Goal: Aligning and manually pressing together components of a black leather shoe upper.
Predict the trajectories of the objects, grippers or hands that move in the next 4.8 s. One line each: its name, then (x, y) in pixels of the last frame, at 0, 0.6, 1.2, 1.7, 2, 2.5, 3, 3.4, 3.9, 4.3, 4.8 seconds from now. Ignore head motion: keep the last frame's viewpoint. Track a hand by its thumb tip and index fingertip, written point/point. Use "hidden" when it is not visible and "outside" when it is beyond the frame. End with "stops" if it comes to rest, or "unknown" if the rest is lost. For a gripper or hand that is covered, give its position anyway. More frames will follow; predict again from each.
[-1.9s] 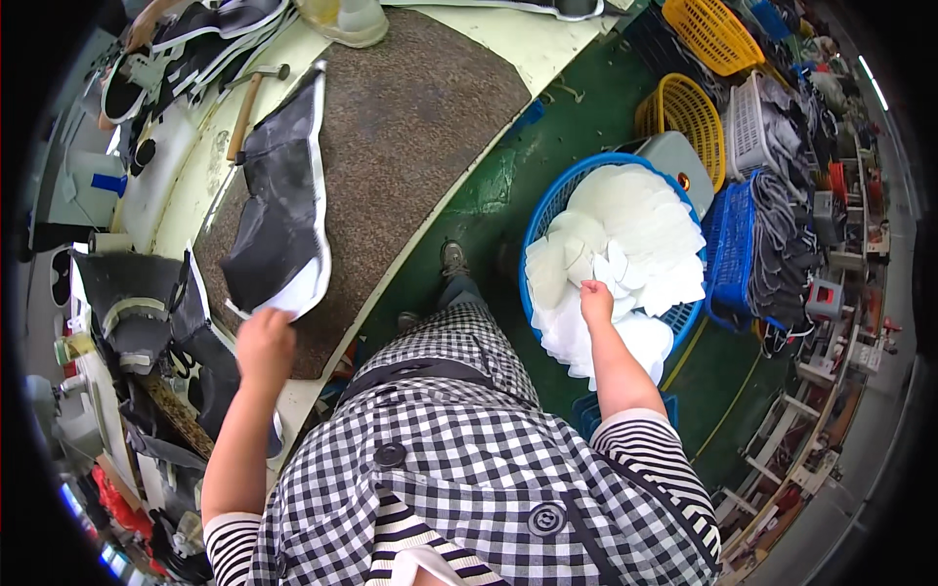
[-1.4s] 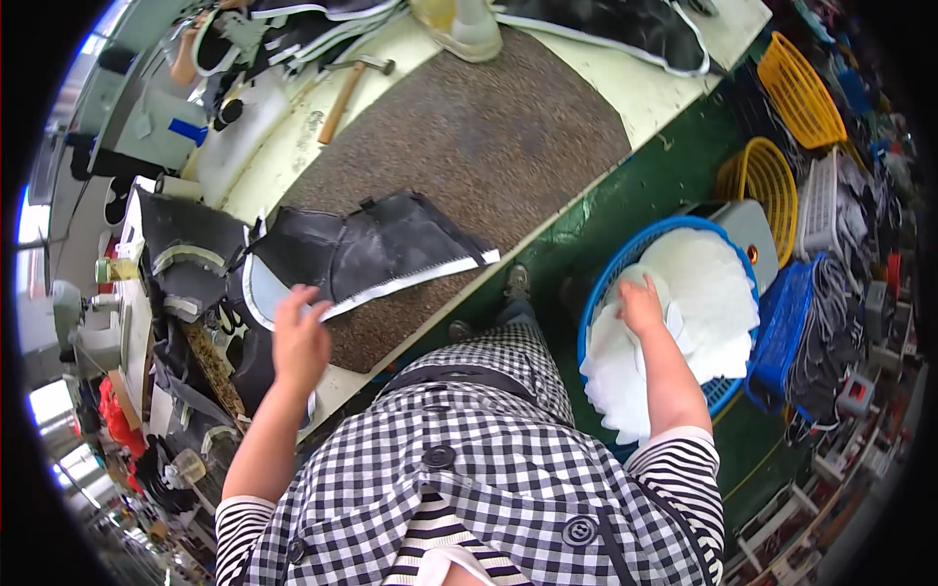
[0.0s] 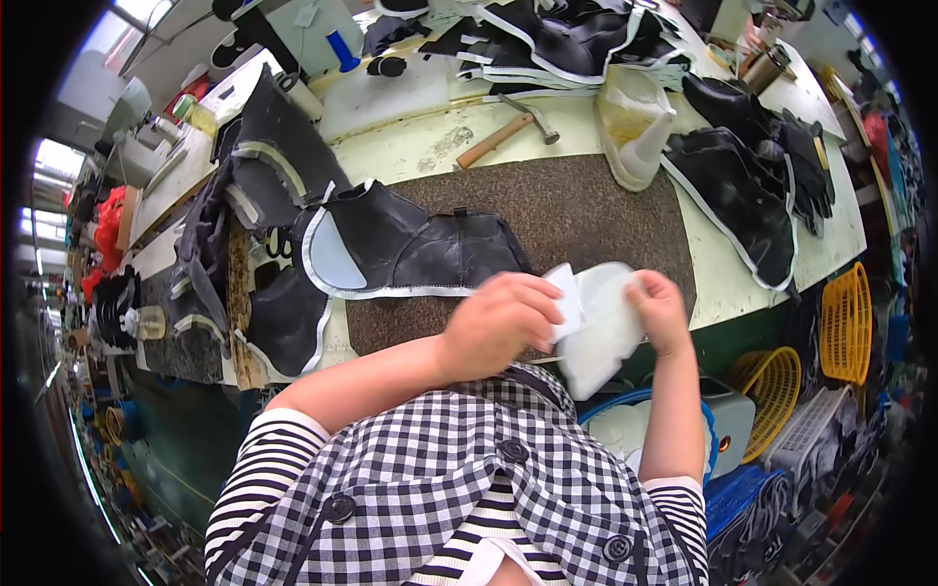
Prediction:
black leather shoe upper with white edging: (410, 246) (402, 248) (417, 267) (375, 262) (354, 264) (357, 262) (361, 264) (373, 280) (371, 291) (374, 289) (363, 280)
white notched heel stiffener: (601, 325) (530, 301) (549, 328) (406, 319) (383, 318) (394, 311) (386, 314) (388, 345) (395, 356) (395, 358) (399, 334)
small bunch of white heel stiffeners: (563, 302) (658, 281) stops
left hand: (543, 326)/(540, 326) (457, 294)/(468, 298) (444, 321)/(450, 322) (373, 329)/(384, 322) (362, 336)/(377, 325) (367, 331)/(383, 317) (382, 342)/(380, 321) (400, 376)/(396, 355) (408, 377)/(404, 364) (391, 365)/(406, 363) (370, 296)/(392, 303)
right hand: (626, 291)/(624, 283) (534, 291)/(525, 271) (563, 321)/(556, 315) (418, 329)/(417, 299) (393, 325)/(393, 301) (402, 319)/(403, 296) (405, 325)/(421, 253) (401, 352)/(401, 293) (405, 357)/(417, 353) (406, 356)/(417, 348) (407, 345)/(407, 302)

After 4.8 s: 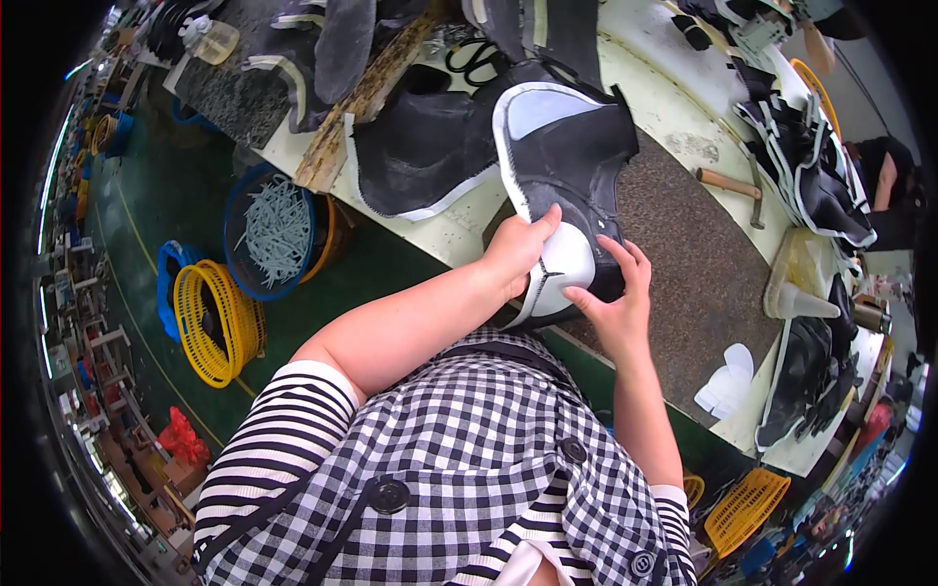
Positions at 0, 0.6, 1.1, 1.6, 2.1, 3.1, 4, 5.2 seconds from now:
black leather shoe upper with white edging: (566, 188) (586, 206) (593, 217) (597, 196) (593, 195) (603, 194) (592, 201) (590, 233)
white notched heel stiffener: (561, 270) (573, 286) (566, 281) (568, 251) (566, 253) (566, 245) (526, 221) (531, 226)
left hand: (560, 209)/(570, 231) (578, 276)/(581, 284) (566, 268)/(576, 265) (559, 257)/(561, 251) (560, 248)/(559, 247) (593, 227)/(590, 219) (540, 306)/(548, 251) (361, 347)/(370, 337)
right hand: (566, 289)/(600, 251) (573, 296)/(596, 282) (598, 286)/(584, 272) (570, 262)/(584, 245) (574, 254)/(589, 241) (572, 272)/(588, 254) (597, 276)/(603, 240) (367, 261)/(347, 250)

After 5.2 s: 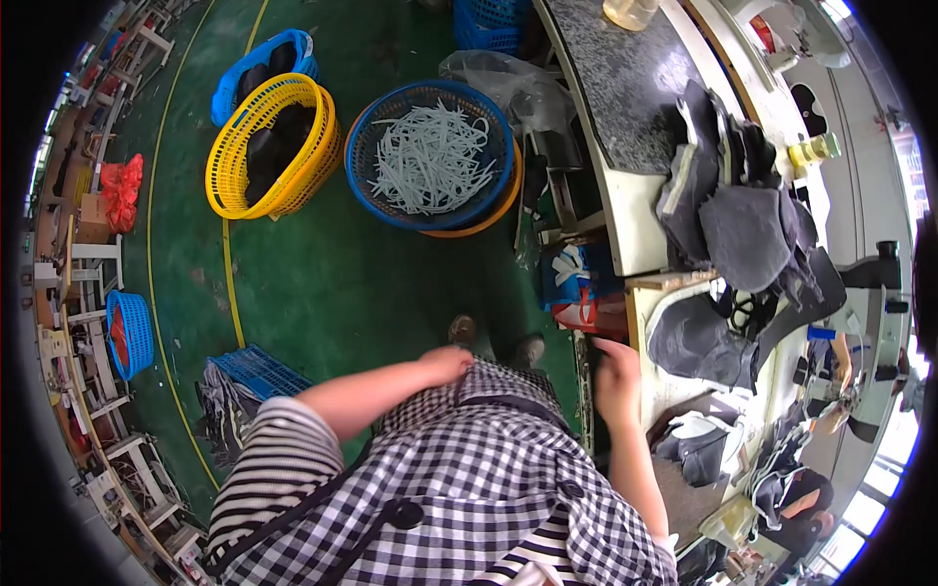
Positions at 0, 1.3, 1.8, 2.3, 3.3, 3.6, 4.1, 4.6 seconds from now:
black leather shoe upper with white edging: (698, 444) (698, 444) (698, 444) (698, 444) (698, 454) (703, 416) (711, 402) (712, 415)
black leather shoe upper with white edging: hidden (492, 235) (696, 259) (699, 177) (744, 220) stops
left hand: (462, 366)/(472, 362) (432, 263)/(475, 247) (663, 201)/(675, 187) (684, 181)/(656, 164) (679, 393)/(686, 391) (716, 393)/(709, 396) (728, 362)/(724, 368) (722, 359)/(731, 361)
right hand: (612, 367)/(608, 346) (542, 294)/(539, 263) (609, 424)/(635, 400) (621, 487)/(627, 477) (690, 429)/(697, 426) (712, 435)/(731, 426) (727, 447)/(730, 443) (724, 452)/(731, 446)

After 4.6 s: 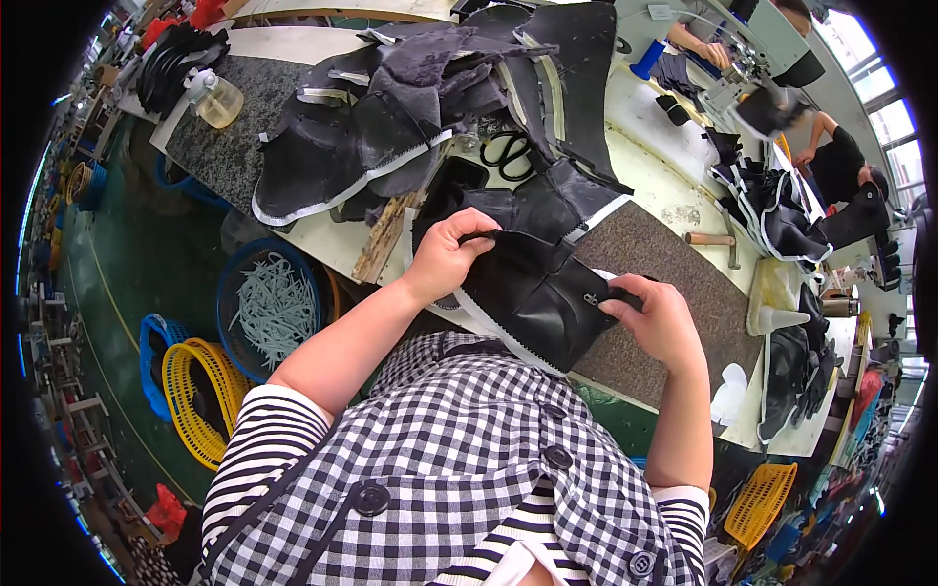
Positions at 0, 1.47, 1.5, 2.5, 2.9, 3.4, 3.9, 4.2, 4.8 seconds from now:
black leather shoe upper with white edging: (535, 300) (609, 304) (605, 302) (657, 301) stops
black fleece-backed lining with beige strip: hidden (310, 72) (303, 70) (430, 187) (496, 264) (495, 283) (485, 298) (511, 275) (511, 280)
left hand: (489, 243)/(499, 233) (299, 66)/(299, 70) (292, 62)/(293, 65) (507, 166)/(508, 151) (521, 242)/(552, 215) (513, 254)/(532, 242) (517, 270)/(516, 254) (472, 231)/(484, 216) (478, 231)/(499, 214)
right hand: (610, 307)/(617, 290) (600, 352)/(600, 335) (600, 351)/(600, 335) (639, 256)/(664, 216) (561, 273)/(578, 252) (569, 277)/(574, 261) (548, 287)/(560, 274) (598, 284)/(605, 270) (593, 285)/(597, 264)

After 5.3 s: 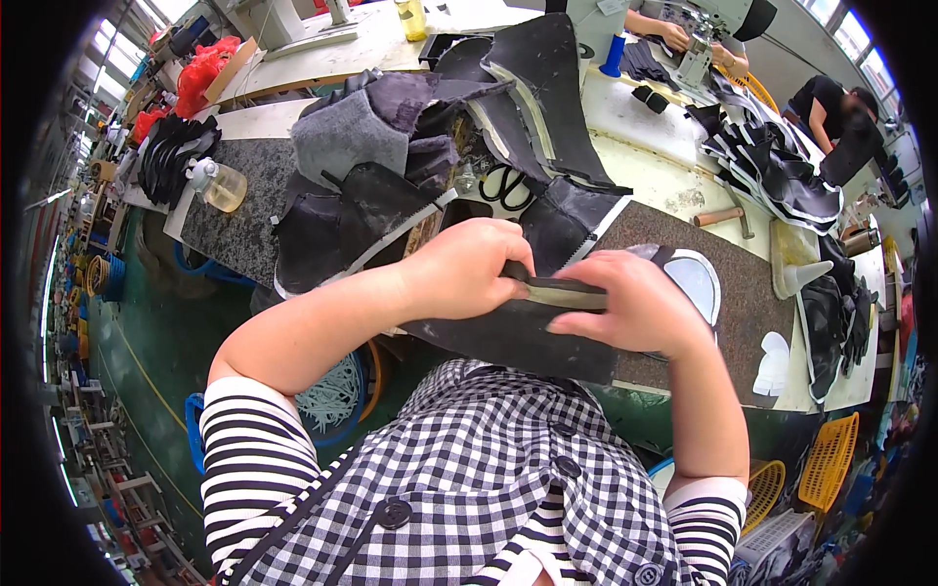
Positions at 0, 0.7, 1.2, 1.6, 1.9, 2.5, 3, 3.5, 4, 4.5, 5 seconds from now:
black leather shoe upper with white edging: (677, 293) (677, 293) (677, 293) (677, 293) (677, 293) (677, 293) (625, 319) (590, 336) (603, 376) (598, 372) (598, 358)
black fleece-backed lining with beige strip: (528, 322) (533, 331) (541, 326) (545, 323) (534, 288) (592, 191) (587, 205) (620, 280) (639, 282) (633, 288) (632, 277)
left hand: (517, 292)/(520, 272) (533, 276)/(533, 264) (534, 291)/(529, 277) (529, 320)/(532, 287) (523, 260)/(509, 231) (514, 141)/(518, 141) (554, 153)/(554, 158) (596, 267)/(589, 272) (634, 318)/(628, 291) (620, 329)/(622, 304) (621, 311)/(619, 298)
right hand: (565, 317)/(570, 286) (555, 285)/(569, 281) (567, 283)/(574, 273) (554, 294)/(558, 279) (596, 292)/(605, 257) (691, 194)/(694, 167) (612, 341)/(608, 327) (632, 343)/(635, 316) (650, 359)/(661, 338) (650, 334)/(652, 312) (647, 319)/(650, 302)

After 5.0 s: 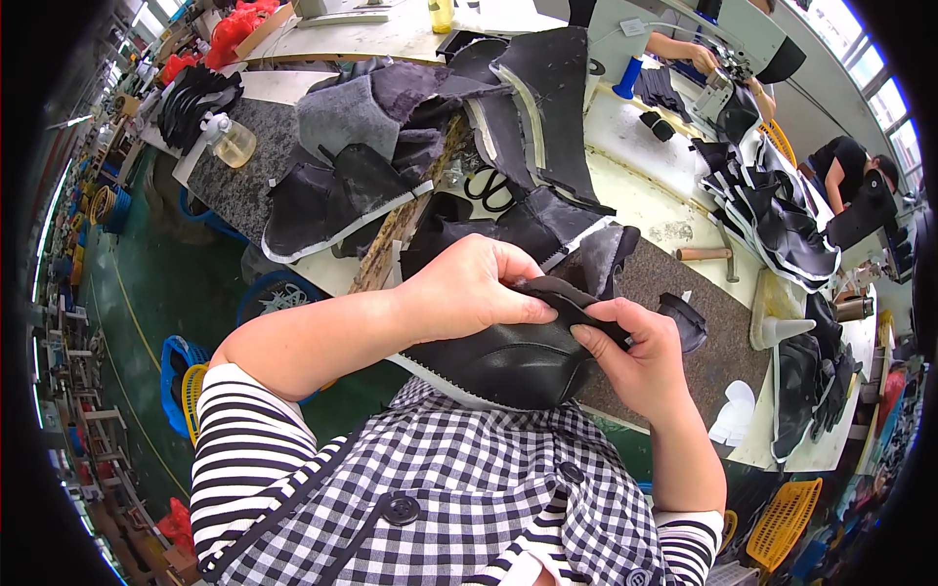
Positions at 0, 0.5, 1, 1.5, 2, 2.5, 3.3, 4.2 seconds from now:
black leather shoe upper with white edging: (510, 360) (530, 349) (544, 374) (562, 397) (550, 361) (576, 361) (559, 381) (568, 377)
black fleece-backed lining with beige strip: (569, 290) (580, 286) (589, 339) (600, 345) (591, 280) (603, 284) (586, 272) (596, 261)
left hand: (549, 321)/(552, 309) (533, 299)/(540, 286) (501, 343)/(517, 334) (522, 380)/(542, 374) (532, 339)/(546, 327) (539, 322)/(542, 313) (538, 333)/(544, 321) (552, 317)/(563, 304)
right hand: (578, 335)/(585, 319) (580, 341)/(596, 299) (569, 387)/(578, 363) (577, 401)/(585, 369) (564, 347)/(584, 327) (595, 344)/(604, 314) (596, 339)/(600, 303) (610, 313)/(616, 281)

